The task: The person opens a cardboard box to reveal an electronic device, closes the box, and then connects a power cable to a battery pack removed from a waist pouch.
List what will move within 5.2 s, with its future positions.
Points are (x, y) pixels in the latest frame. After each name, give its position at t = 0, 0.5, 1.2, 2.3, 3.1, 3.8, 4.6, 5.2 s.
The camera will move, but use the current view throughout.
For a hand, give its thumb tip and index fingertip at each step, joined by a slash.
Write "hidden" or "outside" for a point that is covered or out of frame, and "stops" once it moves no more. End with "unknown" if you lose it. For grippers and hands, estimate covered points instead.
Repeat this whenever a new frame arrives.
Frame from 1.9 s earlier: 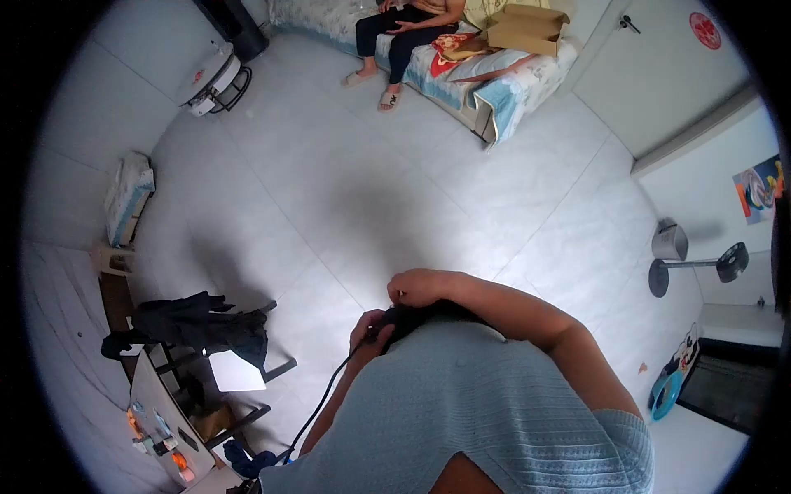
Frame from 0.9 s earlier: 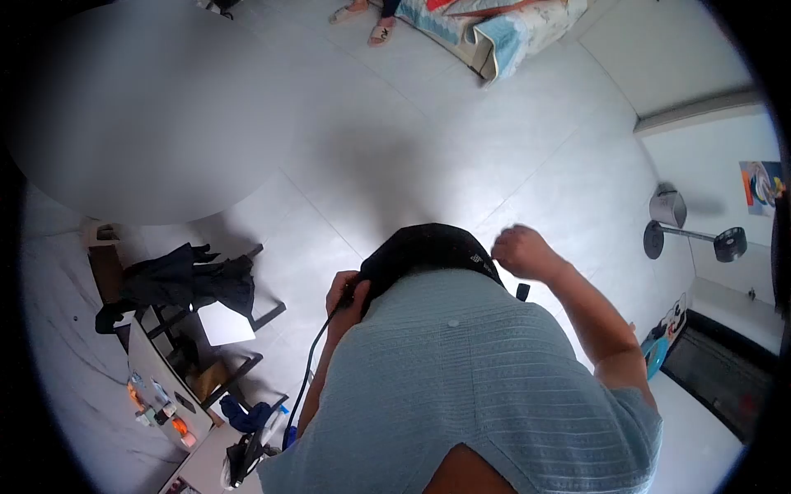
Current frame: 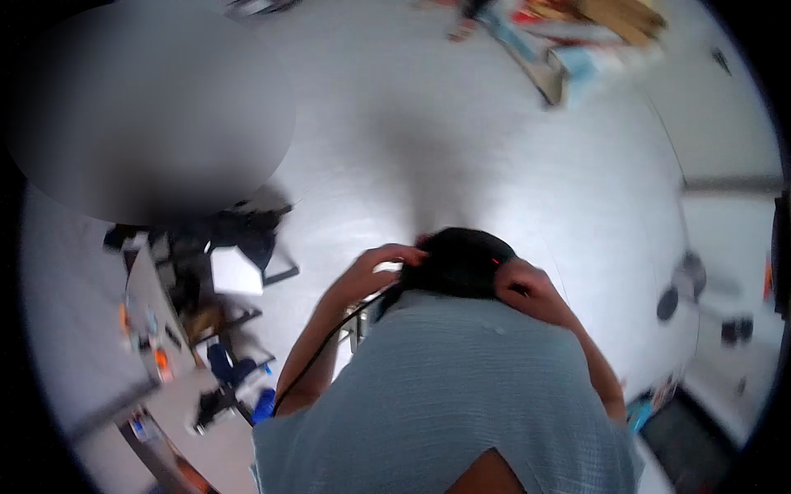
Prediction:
grey broom and dustpan set: hidden (346, 331) (346, 331) (286, 359) (256, 355) (226, 356) stops
left hand: (403, 275)/(414, 264) (401, 309)/(397, 293) (316, 377)/(326, 375) (282, 389)/(278, 390) (269, 393)/(272, 393) (172, 331)/(168, 339) (169, 336)/(168, 346) (178, 350)/(174, 352)
right hand: (500, 296)/(502, 290) (478, 303)/(468, 295) (363, 326)/(360, 322) (305, 253)/(306, 251) (293, 264)/(293, 262) (227, 311)/(230, 309) (221, 309)/(225, 308) (213, 308)/(217, 307)

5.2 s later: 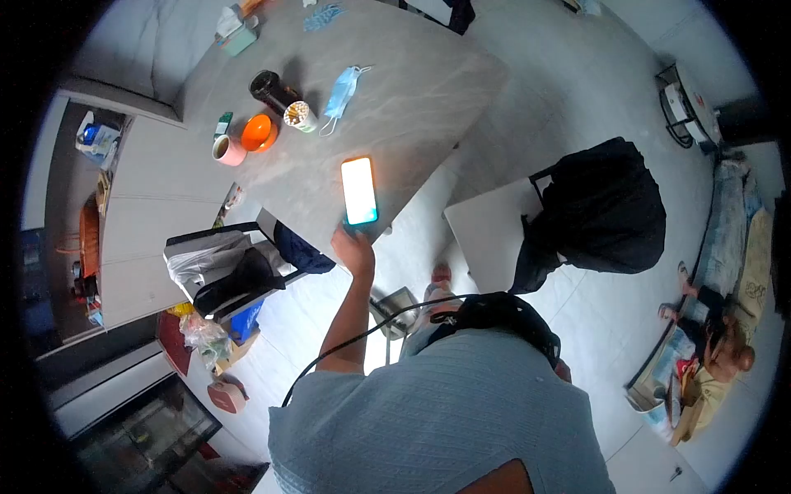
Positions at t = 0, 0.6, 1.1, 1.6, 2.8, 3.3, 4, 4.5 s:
left hand: (358, 233)/(343, 221) (460, 308)/(461, 303) unknown
right hand: (545, 362)/(542, 360) (534, 383)/(532, 380) (519, 410)/(520, 409) (536, 443)/(536, 439) (604, 430)/(602, 428) (637, 420)/(636, 418) (666, 400)/(665, 397) (665, 394)/(663, 393)

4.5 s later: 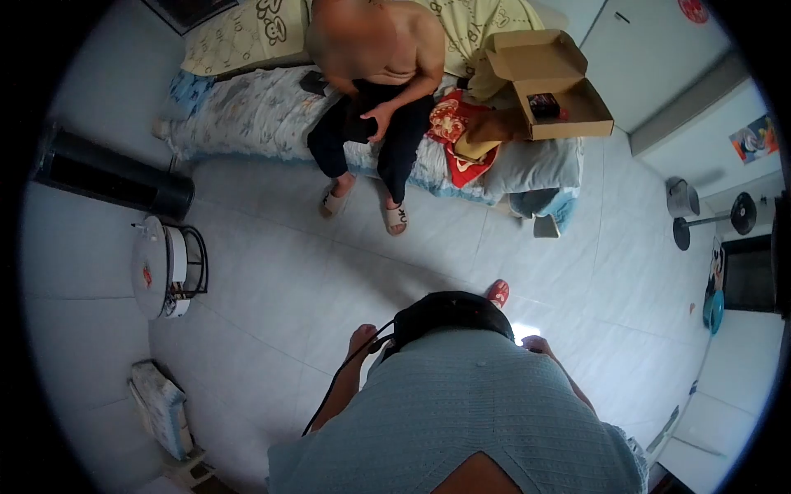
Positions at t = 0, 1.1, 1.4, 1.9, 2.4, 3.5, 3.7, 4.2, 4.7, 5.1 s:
left hand: (376, 331)/(374, 328) (373, 338)/(372, 336) (374, 339)/(372, 337) (375, 340)/(373, 337) (374, 339)/(373, 337) (374, 341)/(373, 338) (371, 340)/(371, 340) (364, 343)/(365, 346) (363, 325)/(362, 327) (349, 280)/(350, 280)
right hand: (520, 349)/(520, 343) (526, 336)/(523, 334) (526, 339)/(524, 337) (525, 340)/(524, 335) (525, 341)/(523, 337) (527, 340)/(524, 338) (525, 340)/(523, 338) (522, 331)/(517, 329) (506, 273)/(504, 273) (509, 246)/(506, 245)

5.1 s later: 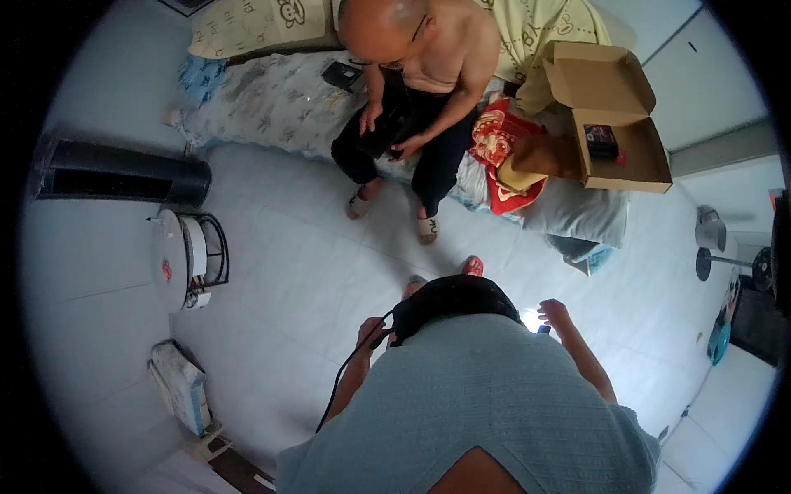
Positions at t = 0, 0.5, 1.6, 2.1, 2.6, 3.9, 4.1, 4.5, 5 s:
left hand: (381, 326)/(382, 324) (337, 250)/(340, 250) (321, 229)/(323, 230) stops
right hand: (541, 308)/(538, 305) (486, 329)/(485, 323) (440, 311)/(441, 310) stops

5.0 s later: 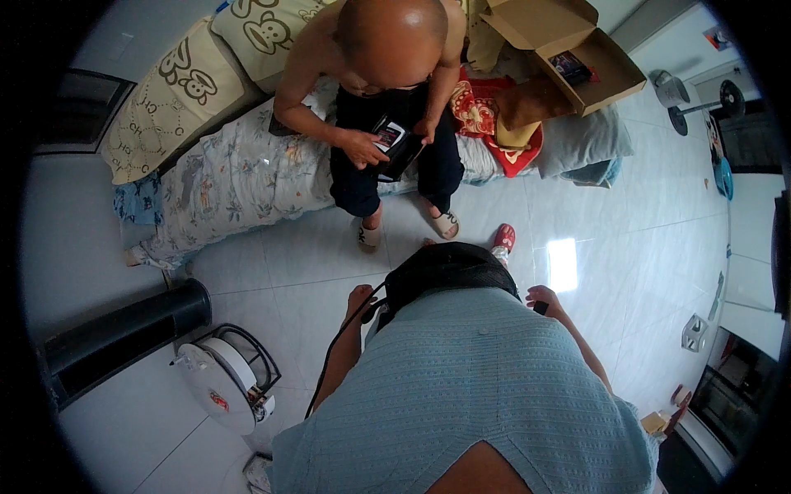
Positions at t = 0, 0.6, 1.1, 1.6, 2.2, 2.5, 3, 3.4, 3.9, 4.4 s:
left hand: (369, 288)/(371, 286) (369, 288)/(371, 286) (370, 289)/(371, 287) (370, 288)/(371, 287) (371, 289)/(372, 288) (373, 290)/(372, 289) (368, 270)/(369, 266) (369, 214)/(367, 209) (365, 201)/(358, 199) (365, 176)/(361, 172)
right hand: (530, 293)/(528, 289) (530, 294)/(528, 289) (529, 293)/(528, 289) (530, 293)/(528, 290) (530, 294)/(528, 291) (529, 297)/(528, 293) (532, 295)/(530, 291) (538, 302)/(535, 298) (559, 289)/(554, 287) (547, 320)/(544, 316)

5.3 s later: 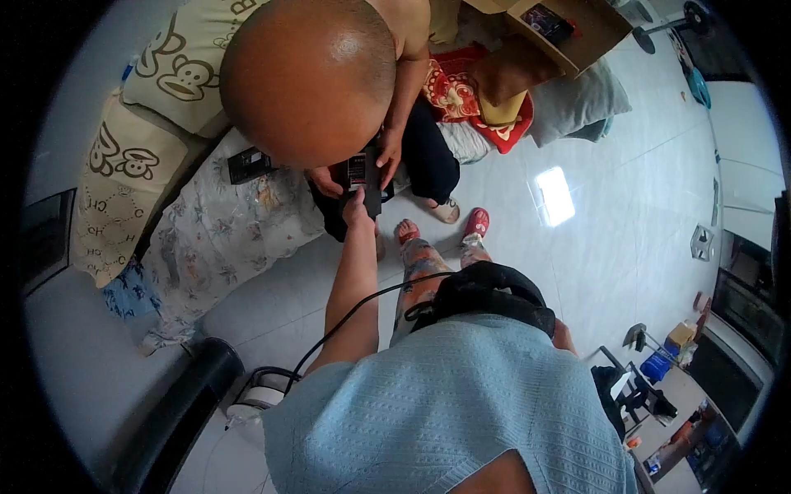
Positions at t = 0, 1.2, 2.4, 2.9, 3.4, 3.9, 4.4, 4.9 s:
black zippered pouch: (360, 183) (412, 240) (404, 256) (405, 257) (400, 244) (411, 250) (409, 259) (428, 264)
left hand: (357, 186)/(363, 193) (382, 248)/(386, 236) (357, 243)/(356, 249) (409, 261)/(407, 254) (376, 238)/(368, 236) (399, 250)/(391, 245) (393, 256)/(387, 253) (398, 264)/(390, 264)
right hand: (548, 323)/(543, 321) (435, 246)/(424, 241) (450, 233)/(439, 239) (412, 248)/(419, 247) (429, 248)/(436, 241) (425, 248)/(426, 227) (431, 257)/(430, 246) (456, 252)/(457, 247)

